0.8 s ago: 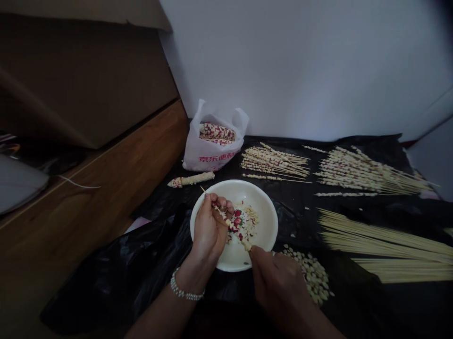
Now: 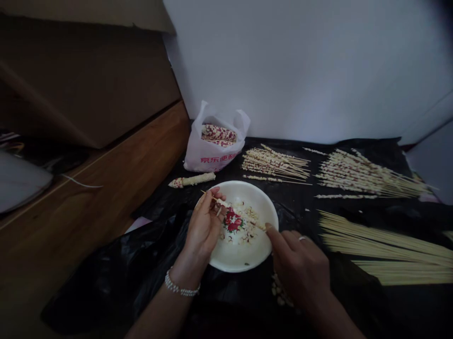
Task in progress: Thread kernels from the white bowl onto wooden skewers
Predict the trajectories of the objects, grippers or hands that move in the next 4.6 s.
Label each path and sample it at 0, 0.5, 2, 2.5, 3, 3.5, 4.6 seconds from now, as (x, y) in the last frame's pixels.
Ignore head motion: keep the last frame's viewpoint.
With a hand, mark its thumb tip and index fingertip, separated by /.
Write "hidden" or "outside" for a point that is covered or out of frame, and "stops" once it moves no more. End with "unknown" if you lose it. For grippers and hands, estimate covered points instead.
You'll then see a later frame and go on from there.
wooden skewer threaded with corn kernels: (260, 226) (273, 226) (277, 228) (283, 226) (276, 222) (273, 227) (272, 230)
handful of corn kernels: hidden hidden (244, 234) (229, 214) (228, 215) (229, 216) (231, 218)
left hand: (213, 193)/(219, 190) (241, 203)/(247, 197) (254, 217)/(253, 226) (228, 205)/(230, 196) (223, 199)/(235, 196) (232, 204)/(235, 195) (237, 205)/(241, 196)
right hand: (278, 239)/(267, 228) (282, 232)/(277, 217) (275, 232)/(269, 230) (276, 228)/(278, 216) (277, 232)/(273, 218) (272, 233)/(269, 216) (275, 235)/(267, 218)

